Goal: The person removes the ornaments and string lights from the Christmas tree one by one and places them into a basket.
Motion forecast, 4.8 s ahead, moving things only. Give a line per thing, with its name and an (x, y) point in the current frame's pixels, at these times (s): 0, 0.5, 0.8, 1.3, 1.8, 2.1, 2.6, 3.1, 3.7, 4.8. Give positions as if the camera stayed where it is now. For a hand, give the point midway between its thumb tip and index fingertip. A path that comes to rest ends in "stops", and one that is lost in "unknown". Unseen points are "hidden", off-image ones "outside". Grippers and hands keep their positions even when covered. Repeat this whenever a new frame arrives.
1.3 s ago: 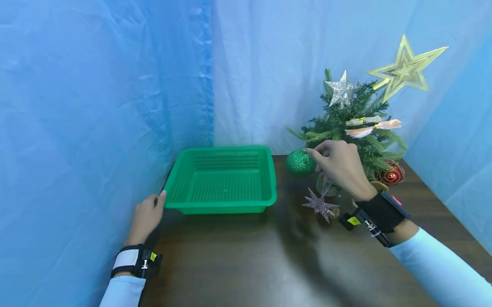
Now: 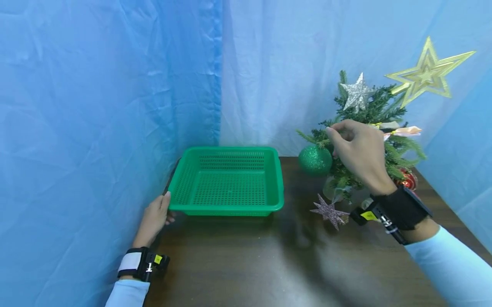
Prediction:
green glitter ball ornament: (315, 160) (306, 158) (301, 165) (287, 174) (277, 181) (269, 183) (264, 186) (257, 189) (254, 191) (240, 195)
right hand: (324, 130) (313, 125) (306, 134) (293, 144) (278, 153) (270, 156) (264, 160) (256, 165) (251, 167) (237, 172)

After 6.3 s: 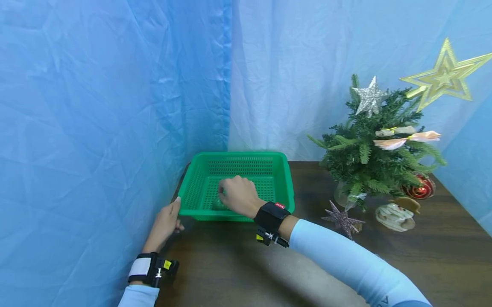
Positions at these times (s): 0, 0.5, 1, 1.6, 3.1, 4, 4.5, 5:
pink glitter star ornament: (343, 219) (343, 219) (343, 219) (342, 219) (333, 222) (321, 208) (316, 208) (301, 203)
right hand: (219, 192) (216, 198) (321, 197) (354, 197) (347, 193) (325, 182) (318, 179) (307, 174)

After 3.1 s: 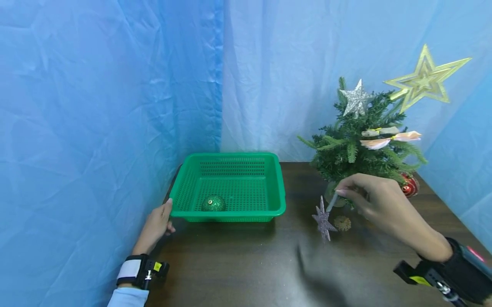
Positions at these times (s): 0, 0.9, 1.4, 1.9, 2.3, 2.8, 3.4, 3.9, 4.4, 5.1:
pink glitter star ornament: (323, 219) (312, 206) (306, 207) (292, 202) (285, 199) (277, 197) (269, 196) (264, 188) (259, 188) (251, 190)
right hand: (336, 191) (315, 181) (308, 178) (297, 173) (287, 170) (275, 167) (267, 163) (264, 159) (261, 163) (253, 166)

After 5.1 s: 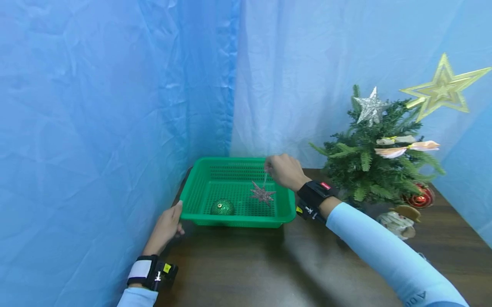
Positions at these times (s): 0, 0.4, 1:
right hand: (263, 170) (264, 172) (317, 149)

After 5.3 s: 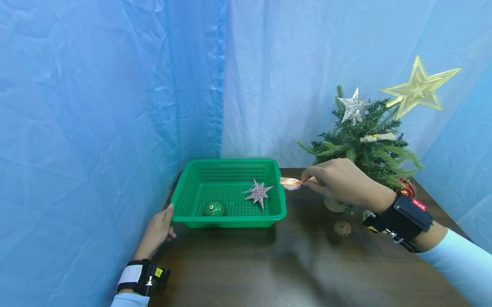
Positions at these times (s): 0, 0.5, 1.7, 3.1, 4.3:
pink ribbon bow: (300, 182) (288, 187) (265, 199) (248, 207) hidden
right hand: (301, 184) (289, 188) (268, 198) (248, 207) (244, 202)

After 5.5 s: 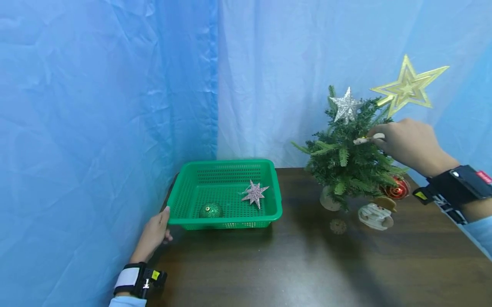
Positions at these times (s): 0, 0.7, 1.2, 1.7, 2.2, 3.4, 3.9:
beige ribbon bow: (368, 138) (365, 134) (360, 148) (356, 151) (350, 150) (321, 172) (313, 176)
right hand: (366, 139) (367, 139) (362, 151) (357, 154) (348, 155) (322, 176) (315, 180)

